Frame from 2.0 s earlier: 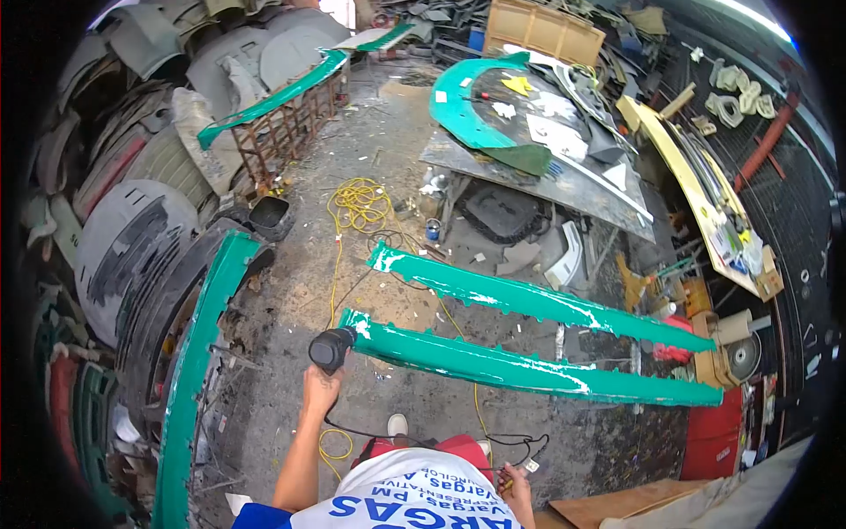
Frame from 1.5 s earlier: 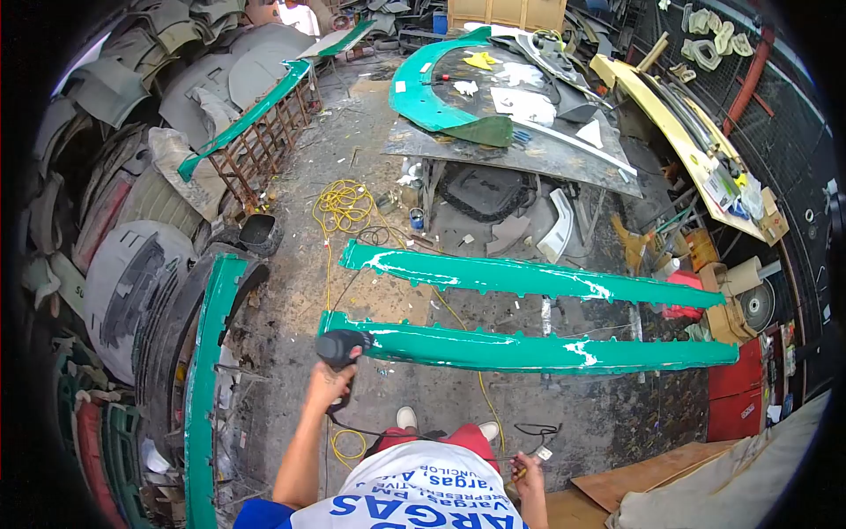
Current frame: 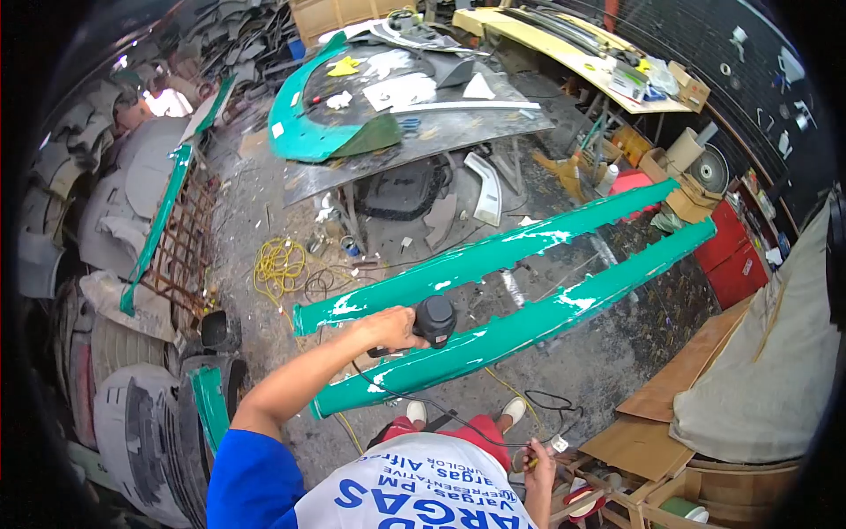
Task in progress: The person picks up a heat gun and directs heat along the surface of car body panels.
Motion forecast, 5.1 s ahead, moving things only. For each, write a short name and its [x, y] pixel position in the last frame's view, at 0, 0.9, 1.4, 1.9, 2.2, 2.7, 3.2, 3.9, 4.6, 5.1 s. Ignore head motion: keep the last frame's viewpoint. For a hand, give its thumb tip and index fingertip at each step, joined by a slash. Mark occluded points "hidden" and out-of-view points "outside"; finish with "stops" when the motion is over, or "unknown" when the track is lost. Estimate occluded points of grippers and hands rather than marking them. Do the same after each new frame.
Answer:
black heat gun: [432, 321] [389, 343] [564, 289] [497, 334] [385, 377] [360, 384] [406, 390] [516, 362] [449, 395] [449, 445]
yellow extension cord with white socket: [554, 447] [509, 446] [592, 457] [570, 461] [508, 470] [487, 475] [574, 467] [629, 441] [630, 386] [599, 387]
left hand: [426, 347]/[404, 340] [378, 368]/[361, 349] [558, 312]/[533, 304] [486, 356]/[471, 338] [373, 402]/[365, 379] [352, 406]/[342, 391] [415, 418]/[404, 404] [526, 384]/[517, 369] [474, 402]/[461, 397] [474, 446]/[459, 437]
right hand: [535, 441]/[533, 445] [487, 444]/[484, 448] [578, 448]/[574, 452] [554, 457]/[551, 461] [487, 466]/[485, 469] [465, 473]/[463, 476] [554, 465]/[551, 469] [614, 436]/[610, 441] [616, 390]/[614, 394] [586, 397]/[588, 400]

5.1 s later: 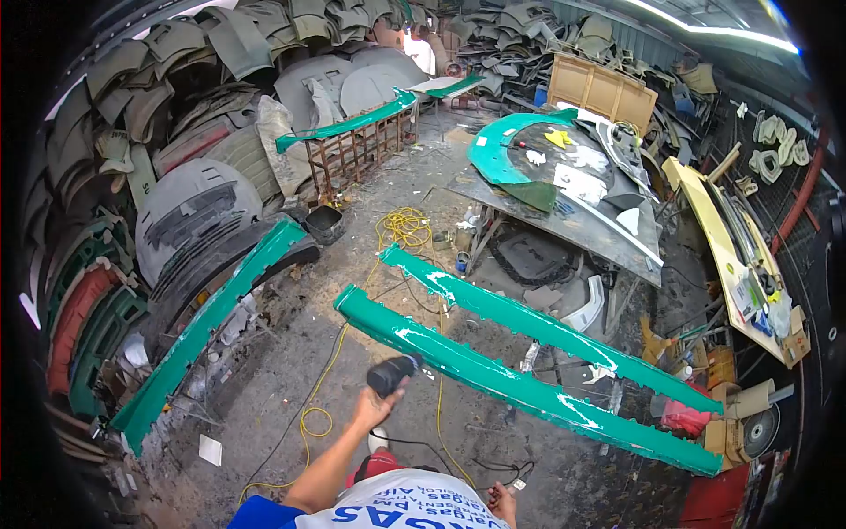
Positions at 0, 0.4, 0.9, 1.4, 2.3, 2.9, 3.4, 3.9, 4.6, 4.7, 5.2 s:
black heat gun: [390, 376] [384, 379] [314, 348] [382, 372] [438, 328] [424, 303] [367, 266] [365, 253] [443, 241] [466, 246] [516, 259]
yellow extension cord with white socket: [514, 487] [507, 496] [468, 489] [470, 496] hidden hidden [436, 460] [422, 451] [394, 456] [389, 463] [417, 475]
left hand: [401, 394]/[401, 380] [389, 399]/[387, 387] [324, 361]/[319, 358] [375, 395]/[378, 377] [444, 347]/[441, 351] [429, 320]/[426, 324] [377, 279]/[375, 284] [372, 264]/[373, 268] [441, 252]/[435, 258] [462, 260]/[459, 266] [510, 277]/[501, 278]
right hand: [499, 483]/[497, 488] [491, 489]/[489, 494] [451, 482]/[450, 486] [451, 488]/[450, 493] [495, 462]/[488, 468] [475, 429]/[467, 437] [443, 426]/[436, 435] [425, 426]/[417, 434] [395, 438]/[383, 440] [392, 445]/[382, 444] [422, 456]/[415, 456]

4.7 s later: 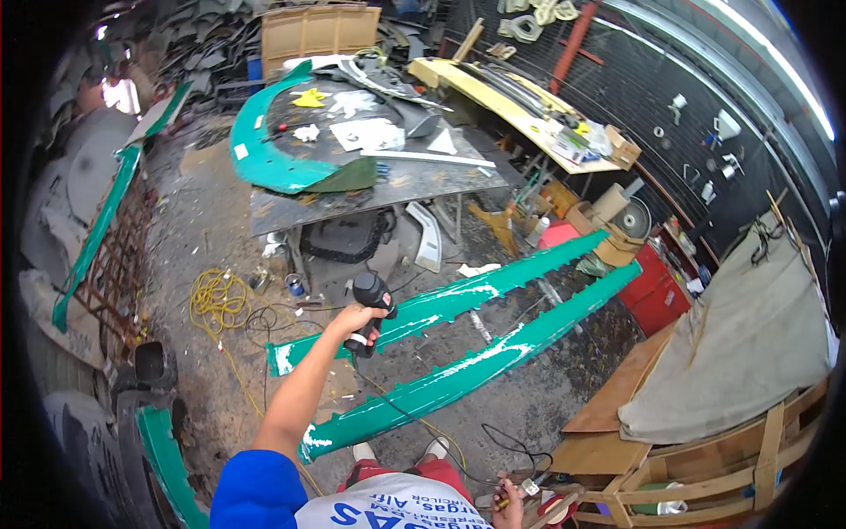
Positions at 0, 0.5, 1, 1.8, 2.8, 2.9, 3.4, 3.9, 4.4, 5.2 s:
black heat gun: [371, 296] [439, 271] [475, 264] [471, 271] [291, 331] [308, 330] [453, 311] [480, 295] [351, 308] [322, 331]
yellow extension cord with white socket: [527, 488] [548, 470] [560, 447] [553, 452] [458, 494] [467, 500] [549, 496] [578, 465] [514, 478] outside
left hand: [386, 314]/[380, 320] [450, 292]/[438, 299] [482, 284]/[470, 293] [476, 295]/[462, 301] [298, 362]/[286, 362] [315, 357]/[302, 359] [456, 334]/[441, 339] [487, 316]/[471, 321] [363, 331]/[351, 335] [324, 354]/[307, 354]
right hand: [511, 481]/[501, 489] [534, 461]/[528, 466] [548, 441]/[543, 446] [537, 448]/[533, 452] [436, 490]/[433, 492] [445, 495]/[442, 498] [534, 486]/[529, 490] [564, 458]/[559, 463] [495, 473]/[493, 480] outside

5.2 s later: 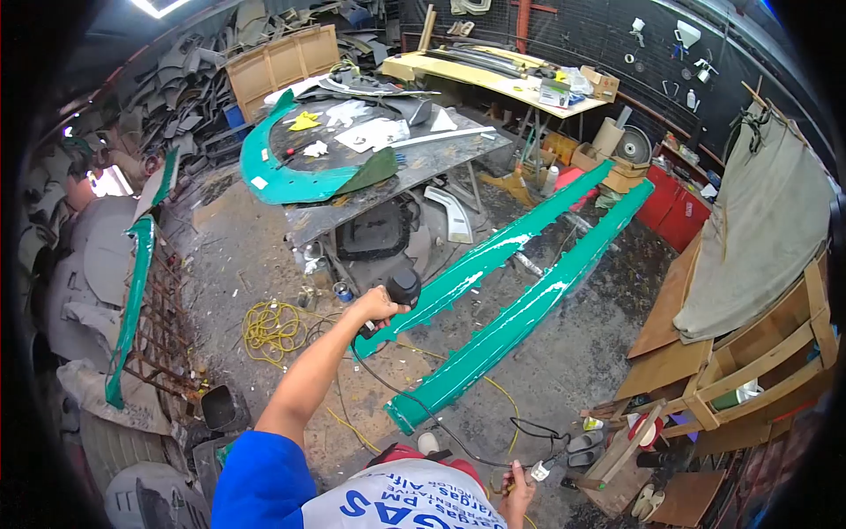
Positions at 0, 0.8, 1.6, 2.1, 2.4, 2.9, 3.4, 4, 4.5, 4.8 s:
black heat gun: [400, 290] [317, 326] [300, 290] [329, 283] [337, 282] [351, 277] [376, 251] [347, 267] [330, 265] [313, 287]
yellow extension cord with white socket: [537, 472] [443, 522] [375, 500] [324, 467] [304, 449] [300, 438] [297, 429] [287, 444] [304, 462] [310, 482]
left hand: [408, 309]/[391, 316] [320, 345]/[316, 343] [299, 302]/[298, 309] [325, 286]/[323, 298] [332, 284]/[327, 296] [344, 281]/[339, 290] [373, 255]/[370, 266] [341, 270]/[338, 283] [322, 276]/[322, 280] [302, 300]/[309, 298]
right hand: [519, 463]/[514, 468] [432, 505]/[424, 507] [366, 482]/[363, 485] [328, 451]/[324, 450] [312, 434]/[308, 432] [307, 424]/[303, 424] [305, 414]/[301, 416] [296, 430]/[293, 430] [308, 447]/[305, 448] [312, 466]/[310, 468]

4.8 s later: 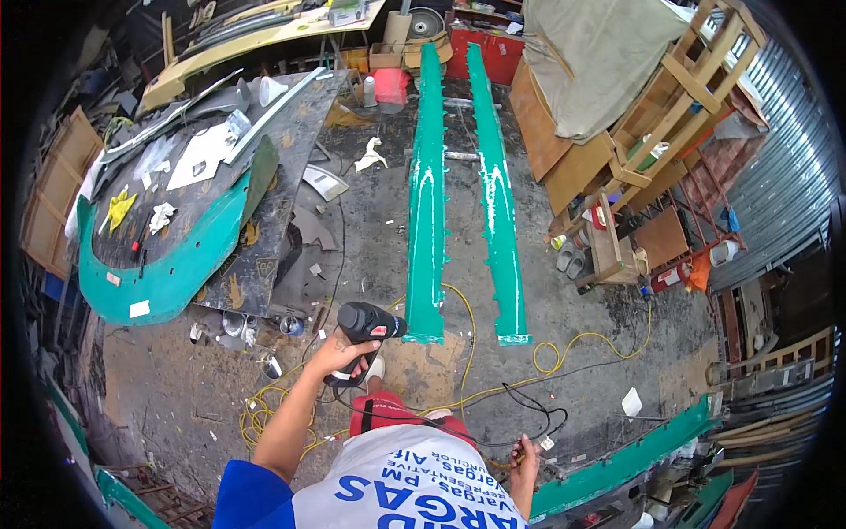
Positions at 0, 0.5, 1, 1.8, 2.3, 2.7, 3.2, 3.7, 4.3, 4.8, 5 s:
black heat gun: [368, 324] [407, 316] [433, 219] [528, 309] [542, 227] [526, 157] [518, 111] [522, 85] [495, 64] [485, 47] [485, 39]
yellow extension cord with white socket: [543, 444] [587, 423] [631, 353] [650, 253] [664, 221] [646, 171] [614, 133] [600, 106] [571, 80] [554, 74] [544, 73]
left hand: [379, 346]/[371, 340] [426, 341]/[412, 339] [455, 231]/[444, 247] [548, 310]/[536, 319] [560, 234]/[551, 243] [544, 162]/[535, 171] [533, 115]/[527, 123] [533, 87]/[530, 95] [507, 65]/[505, 72] [495, 47]/[493, 53] [494, 40]/[494, 47]
right hand: [527, 437]/[525, 441] [571, 417]/[569, 424] [615, 346]/[612, 353] [640, 257]/[640, 264] [653, 219]/[653, 224] [635, 171]/[637, 176] [604, 133]/[605, 138] [593, 107]/[594, 111] [563, 82]/[565, 84] [546, 74]/[547, 77] [537, 73]/[538, 76]

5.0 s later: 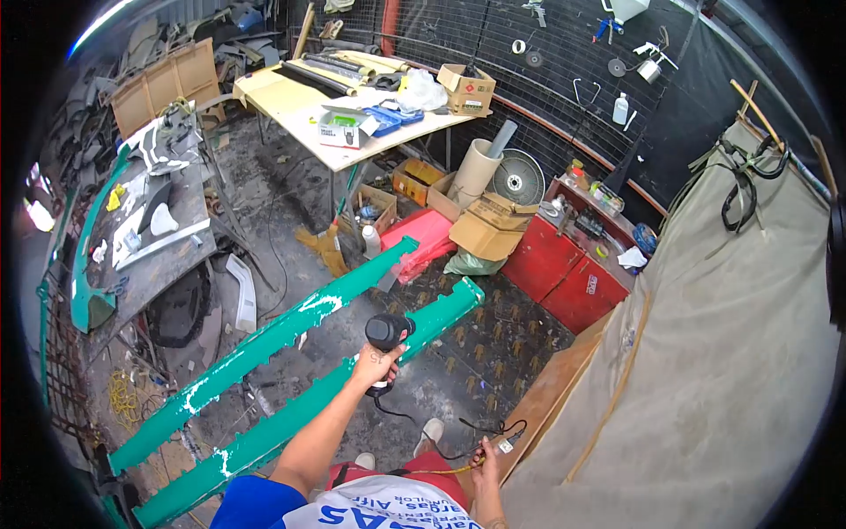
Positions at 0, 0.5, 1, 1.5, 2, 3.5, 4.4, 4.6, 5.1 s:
black heat gun: [387, 333] [449, 292] [475, 266] [479, 248] [442, 222] [371, 219] [335, 234] [364, 215] [365, 232]
yellow extension cord with white socket: [502, 447] [507, 419] [509, 412] [513, 418] [519, 417] [499, 401] [503, 406] [510, 412] [513, 416]
left hand: [404, 346]/[397, 358] [464, 305]/[454, 317] [482, 285]/[463, 296] [473, 267]/[451, 267] [437, 240]/[428, 242] [369, 244]/[370, 239] [345, 252]/[333, 261] [376, 233]/[365, 242] [375, 254]/[362, 261]
right hand: [487, 439]/[484, 445] [492, 412]/[492, 417] [491, 404]/[488, 407] [496, 410]/[495, 415] [502, 410]/[502, 420] [479, 405]/[482, 412] [485, 404]/[483, 409] [492, 408]/[491, 413] [495, 417]/[496, 422]

